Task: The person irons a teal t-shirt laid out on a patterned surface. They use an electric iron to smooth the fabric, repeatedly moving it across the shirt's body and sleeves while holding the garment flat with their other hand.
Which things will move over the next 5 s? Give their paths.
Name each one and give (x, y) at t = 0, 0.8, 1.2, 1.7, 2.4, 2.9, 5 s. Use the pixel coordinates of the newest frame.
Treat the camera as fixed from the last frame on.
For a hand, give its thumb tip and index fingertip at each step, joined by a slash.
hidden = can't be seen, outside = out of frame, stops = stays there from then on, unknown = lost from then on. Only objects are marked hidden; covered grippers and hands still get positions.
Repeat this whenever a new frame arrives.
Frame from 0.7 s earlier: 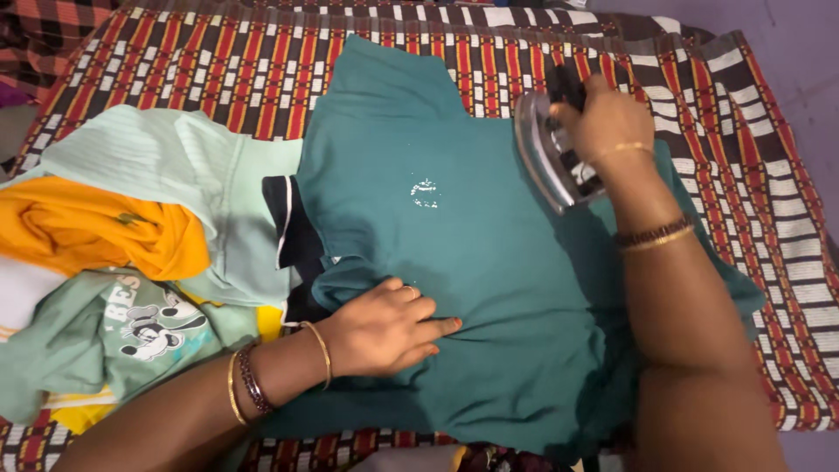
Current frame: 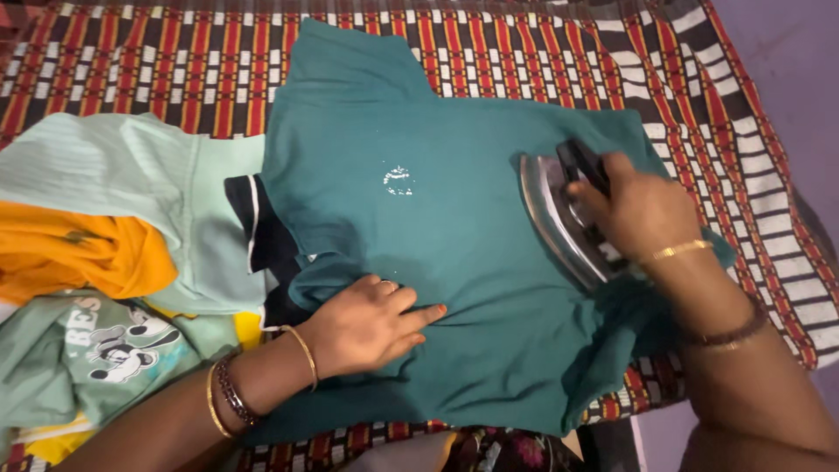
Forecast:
silver electric iron with black handle: (572, 214) (533, 95) (532, 125) (544, 202) (499, 114) (519, 227) (430, 154)
right hand: (573, 187)/(609, 171) (524, 56)/(552, 37) (525, 84)/(554, 73) (543, 173)/(571, 164) (485, 76)/(517, 67) (515, 218)/(542, 196) (409, 129)/(433, 111)

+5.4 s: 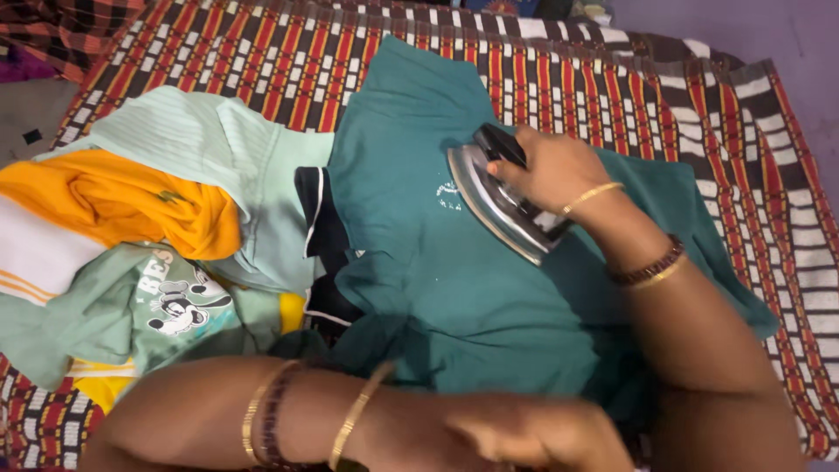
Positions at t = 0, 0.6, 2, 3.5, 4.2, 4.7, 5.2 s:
silver electric iron with black handle: (505, 195) (520, 237) (485, 262) (480, 273) (451, 238) (473, 269) (403, 214)
left hand: outside (415, 345)/(424, 283) (405, 335)/(408, 279) (406, 338)/(405, 284) (404, 335)/(404, 279) (332, 228)/(306, 193) (322, 216)/(301, 173)
right hand: (492, 170)/(523, 154) (511, 218)/(546, 203) (476, 254)/(508, 227) (467, 263)/(502, 240) (434, 222)/(468, 202) (462, 270)/(487, 236) (377, 203)/(414, 178)

